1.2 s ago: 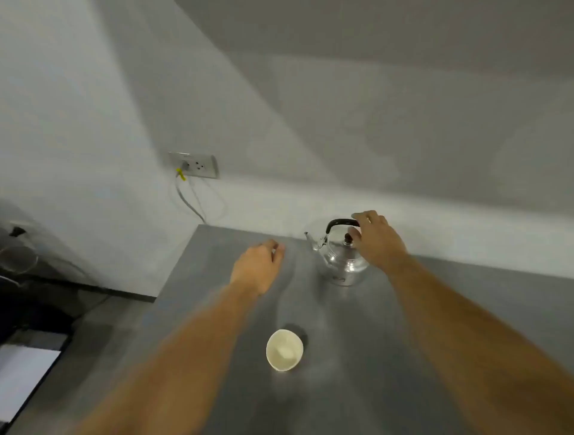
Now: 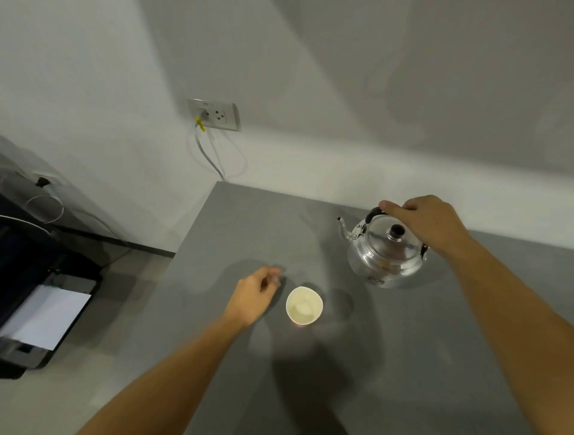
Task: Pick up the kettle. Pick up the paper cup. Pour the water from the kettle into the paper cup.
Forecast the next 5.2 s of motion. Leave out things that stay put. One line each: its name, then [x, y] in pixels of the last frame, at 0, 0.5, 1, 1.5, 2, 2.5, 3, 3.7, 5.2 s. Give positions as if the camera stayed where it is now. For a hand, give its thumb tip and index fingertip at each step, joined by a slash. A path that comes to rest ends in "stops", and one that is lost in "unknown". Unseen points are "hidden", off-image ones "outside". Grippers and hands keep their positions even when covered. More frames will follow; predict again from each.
silver metal kettle with black handle: [387, 251] [387, 298] [384, 313] [376, 316] [383, 317] [385, 316] [385, 317] [385, 316] [386, 327]
left hand: [275, 280]/[280, 275] [309, 336]/[306, 294] [316, 325]/[311, 291] stops
right hand: [382, 201]/[411, 228] [378, 248]/[406, 275] [354, 269]/[387, 290] [326, 274]/[363, 286] [321, 271]/[349, 279] [319, 271]/[347, 276] [321, 272]/[347, 277] [319, 272]/[345, 278] [340, 280]/[378, 296]

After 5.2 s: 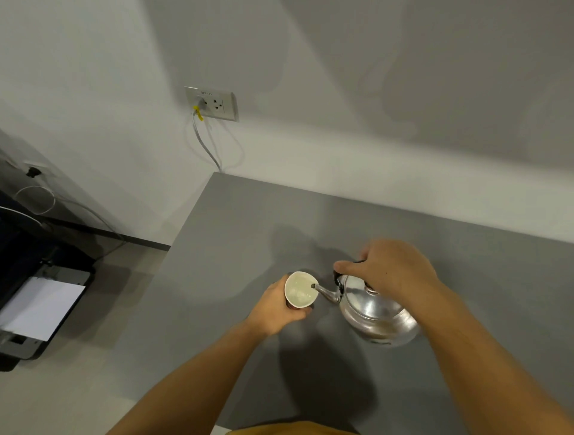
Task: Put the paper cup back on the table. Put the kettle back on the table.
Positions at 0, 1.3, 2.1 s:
silver metal kettle with black handle: [379, 308] [375, 246] [362, 207]
left hand: [311, 311]/[307, 281] [279, 247]/[279, 248] [288, 223]/[288, 225]
right hand: [336, 263]/[373, 277] [384, 193]/[395, 224] [365, 165]/[375, 185]

